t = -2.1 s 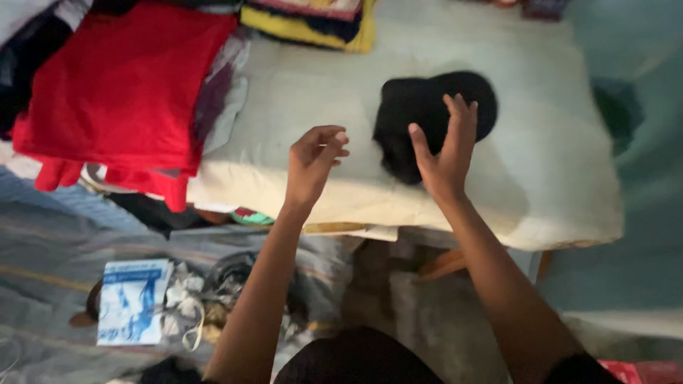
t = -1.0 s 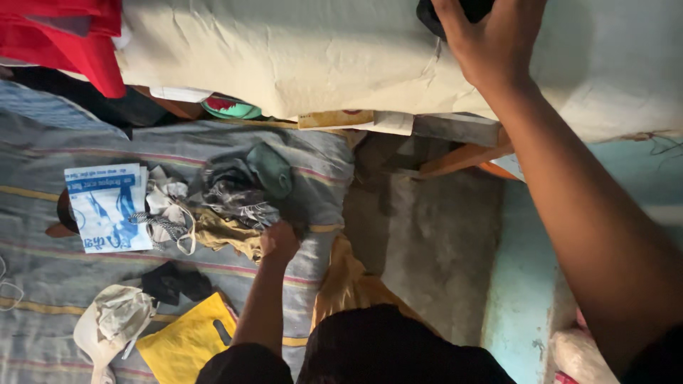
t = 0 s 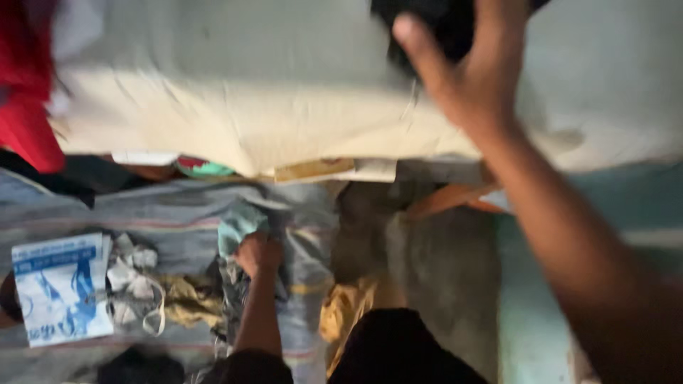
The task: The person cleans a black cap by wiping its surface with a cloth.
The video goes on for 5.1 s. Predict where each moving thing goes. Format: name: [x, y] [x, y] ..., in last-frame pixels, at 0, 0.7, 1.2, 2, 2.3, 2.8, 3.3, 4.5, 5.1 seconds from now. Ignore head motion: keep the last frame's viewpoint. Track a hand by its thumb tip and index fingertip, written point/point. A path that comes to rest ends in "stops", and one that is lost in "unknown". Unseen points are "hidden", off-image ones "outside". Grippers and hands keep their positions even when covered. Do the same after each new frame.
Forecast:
black baseball cap: [438, 23] [438, 23] [423, 56] [420, 67] [416, 60] [408, 23] [409, 27] [420, 29] [413, 36]
light teal cloth: [241, 228] outside hidden hidden hidden hidden hidden hidden hidden
left hand: [269, 237]/[264, 232] outside outside outside outside outside outside outside outside

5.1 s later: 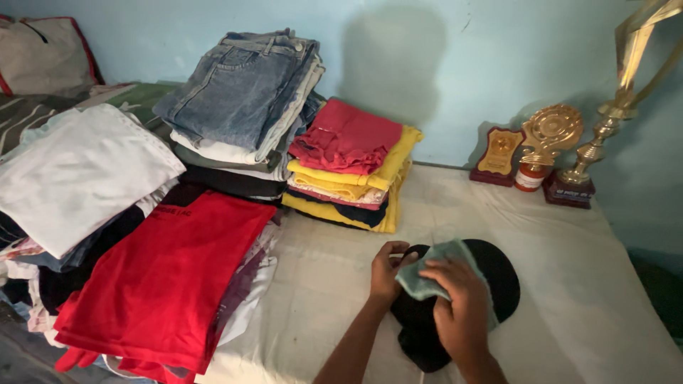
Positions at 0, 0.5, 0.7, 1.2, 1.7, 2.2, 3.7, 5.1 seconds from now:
light teal cloth: [444, 273] [439, 285] [456, 271] [466, 297] [466, 290] [486, 269] [459, 292] [466, 263]
right hand: [445, 300]/[426, 271] [440, 307]/[423, 285] [448, 297]/[428, 262] [477, 329]/[463, 299] [486, 323]/[468, 281] [501, 300]/[481, 264] [470, 335]/[440, 294] [492, 308]/[467, 270]

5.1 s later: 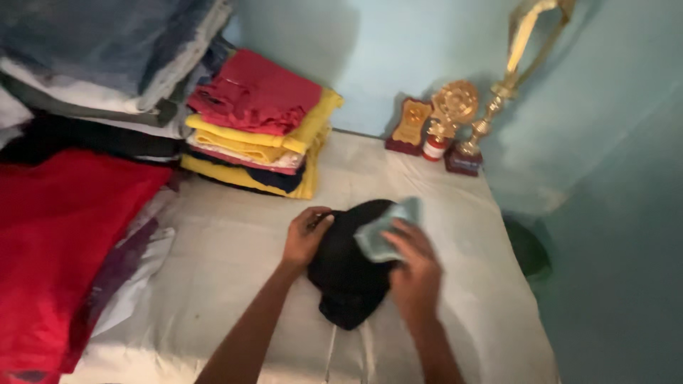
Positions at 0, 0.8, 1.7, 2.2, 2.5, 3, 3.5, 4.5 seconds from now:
black baseball cap: [354, 261] [357, 254] [359, 256] [357, 262] [357, 264] [363, 255] [357, 214] [370, 203]
light teal cloth: [386, 230] [386, 237] [406, 225] [371, 212] [377, 223] [414, 237] [429, 244] [406, 249]
left hand: [329, 219]/[329, 212] [332, 220]/[330, 211] [331, 221]/[329, 212] [331, 223]/[329, 214] [332, 221]/[331, 214] [329, 216]/[334, 207] [351, 240]/[332, 209] [360, 228]/[348, 212]
right hand: [407, 271]/[387, 237] [384, 270]/[369, 232] [404, 242]/[394, 211] [382, 238]/[367, 208] [389, 253]/[372, 222] [425, 263]/[423, 229] [428, 265]/[439, 235] [414, 258]/[420, 238]

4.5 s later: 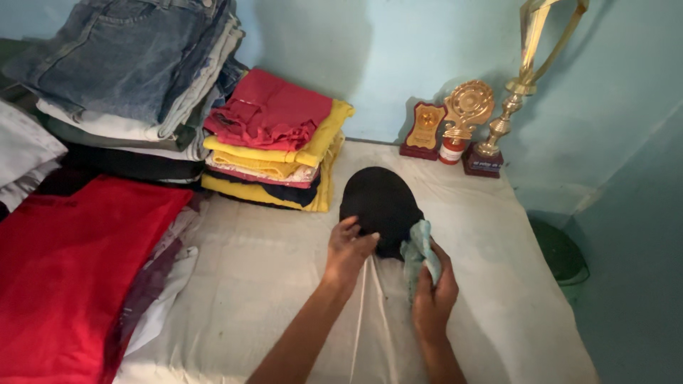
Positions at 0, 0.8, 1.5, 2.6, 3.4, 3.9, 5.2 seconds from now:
black baseball cap: [381, 210] [391, 219] [373, 230] [376, 241] [358, 241] [343, 225] [348, 234]
light teal cloth: [419, 256] [432, 259] [460, 258] [431, 231] [435, 246] [374, 252] [395, 262]
left hand: [373, 237]/[360, 221] [375, 228]/[363, 221] [356, 235]/[373, 214] [364, 271]/[379, 233] [324, 226]/[362, 225] [343, 232]/[372, 231] [302, 232]/[358, 218]
right hand: [427, 264]/[433, 244] [434, 268]/[445, 249] [460, 267]/[469, 255] [439, 274]/[433, 221] [439, 289]/[437, 235] [399, 293]/[382, 250] [402, 310]/[386, 256]

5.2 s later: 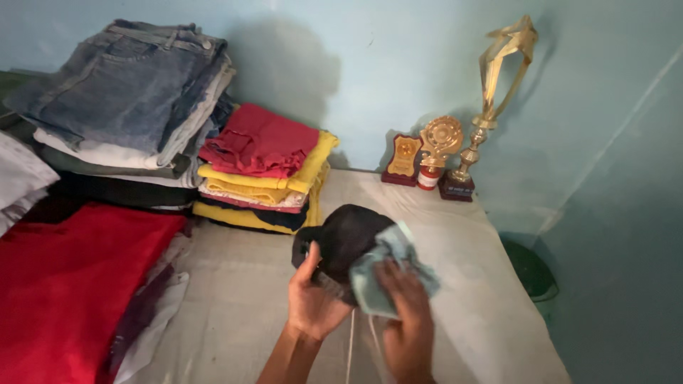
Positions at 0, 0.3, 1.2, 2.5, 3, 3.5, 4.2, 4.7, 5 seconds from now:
black baseball cap: [347, 245] [369, 229] [390, 240] [357, 242] [363, 239] [341, 246] [357, 238] [363, 235] [362, 240]
light teal cloth: [391, 271] [423, 263] [446, 283] [440, 267] [402, 274] [469, 270] [433, 268] [437, 271] [400, 270]
left hand: [304, 244]/[356, 231] [335, 222]/[388, 212] [368, 228]/[397, 217] [367, 236]/[375, 238] [353, 237]/[392, 238] [349, 246]/[371, 243] [373, 249]/[390, 243] [372, 245]/[386, 237] [381, 251]/[391, 246]
right hand: [398, 317]/[383, 265] [423, 305]/[422, 254] [458, 319]/[455, 271] [429, 290]/[434, 256] [394, 290]/[407, 263] [441, 279]/[455, 255] [417, 279]/[429, 254] [423, 278]/[433, 255] [397, 280]/[406, 253]

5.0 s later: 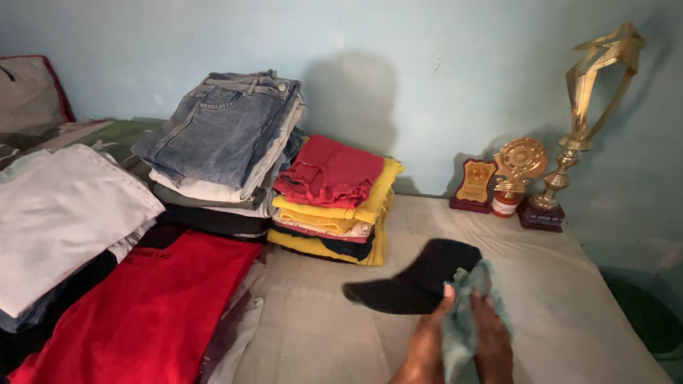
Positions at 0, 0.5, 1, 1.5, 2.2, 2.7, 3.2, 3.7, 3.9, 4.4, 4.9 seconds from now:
black baseball cap: [425, 279] [435, 287] [418, 284] [410, 274] [420, 285] [411, 282] [408, 271] [414, 266] [406, 268] [428, 321] [386, 329]
light teal cloth: [470, 315] [471, 310] [505, 318] [492, 331] [490, 322] [487, 332] [480, 325] [483, 319] [532, 325] [485, 325] [491, 312]
left hand: [446, 293]/[458, 286] [459, 299]/[463, 291] [440, 296]/[450, 299] [433, 288]/[449, 295] [443, 304]/[460, 304] [440, 298]/[454, 303] [427, 282]/[452, 292] [434, 285]/[447, 299] [446, 306]/[447, 301] [460, 380]/[470, 355] [390, 339]/[407, 330]
right hand: [467, 327]/[475, 297] [469, 322]/[478, 293] [484, 324]/[494, 298] [488, 331]/[497, 305] [477, 338]/[486, 311] [483, 340]/[490, 314] [481, 339]/[484, 325] [491, 335]/[496, 312] [531, 347]/[539, 325] [461, 336]/[485, 314] [486, 309]/[484, 306]

